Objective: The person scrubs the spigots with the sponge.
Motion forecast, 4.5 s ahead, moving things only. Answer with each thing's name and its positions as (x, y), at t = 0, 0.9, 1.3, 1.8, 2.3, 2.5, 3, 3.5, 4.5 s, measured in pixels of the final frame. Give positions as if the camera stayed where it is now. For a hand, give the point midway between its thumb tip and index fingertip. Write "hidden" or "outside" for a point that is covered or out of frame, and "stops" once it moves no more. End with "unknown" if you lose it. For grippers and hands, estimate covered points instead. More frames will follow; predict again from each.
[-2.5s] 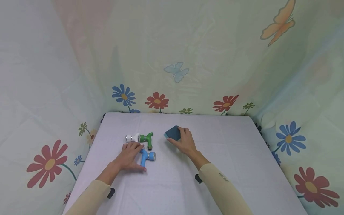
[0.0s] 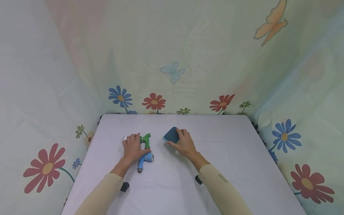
green spigot: (146, 140) (146, 140) (146, 140) (146, 140) (146, 139) (146, 139) (147, 139) (153, 138) (156, 139)
left hand: (153, 141) (151, 143) (151, 143) (152, 142) (152, 141) (152, 141) (153, 141) (159, 141) (163, 142)

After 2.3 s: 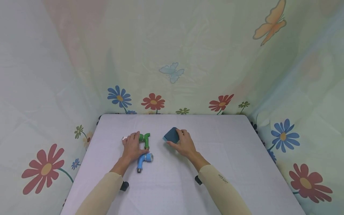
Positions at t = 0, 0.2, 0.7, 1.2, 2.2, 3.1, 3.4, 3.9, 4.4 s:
blue sponge: (171, 135) (171, 135) (171, 135) (170, 136) (170, 135) (166, 136) stops
green spigot: (145, 139) (145, 139) (146, 139) (153, 138) (156, 139) (155, 138) stops
left hand: (152, 141) (152, 141) (153, 141) (159, 141) (162, 142) (164, 142) stops
right hand: (179, 136) (179, 135) (179, 136) (178, 136) (178, 135) (173, 136) (171, 138) stops

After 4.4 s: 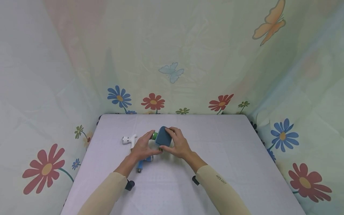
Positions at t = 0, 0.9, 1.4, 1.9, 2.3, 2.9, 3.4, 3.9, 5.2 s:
blue sponge: (163, 137) (164, 136) (163, 135) (164, 134) (165, 133) (166, 132) (166, 132) (167, 132) (170, 130)
green spigot: (155, 136) (155, 138) (162, 148) (162, 148) (162, 146) (161, 144) stops

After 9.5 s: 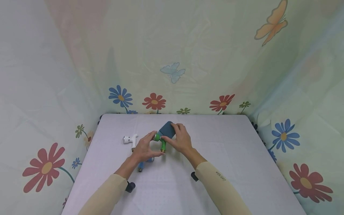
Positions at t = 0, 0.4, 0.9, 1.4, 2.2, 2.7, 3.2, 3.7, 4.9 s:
green spigot: (161, 140) (162, 140) (162, 140) (157, 132) (157, 134) stops
left hand: (170, 143) (170, 143) (169, 143) (164, 135) (167, 136) stops

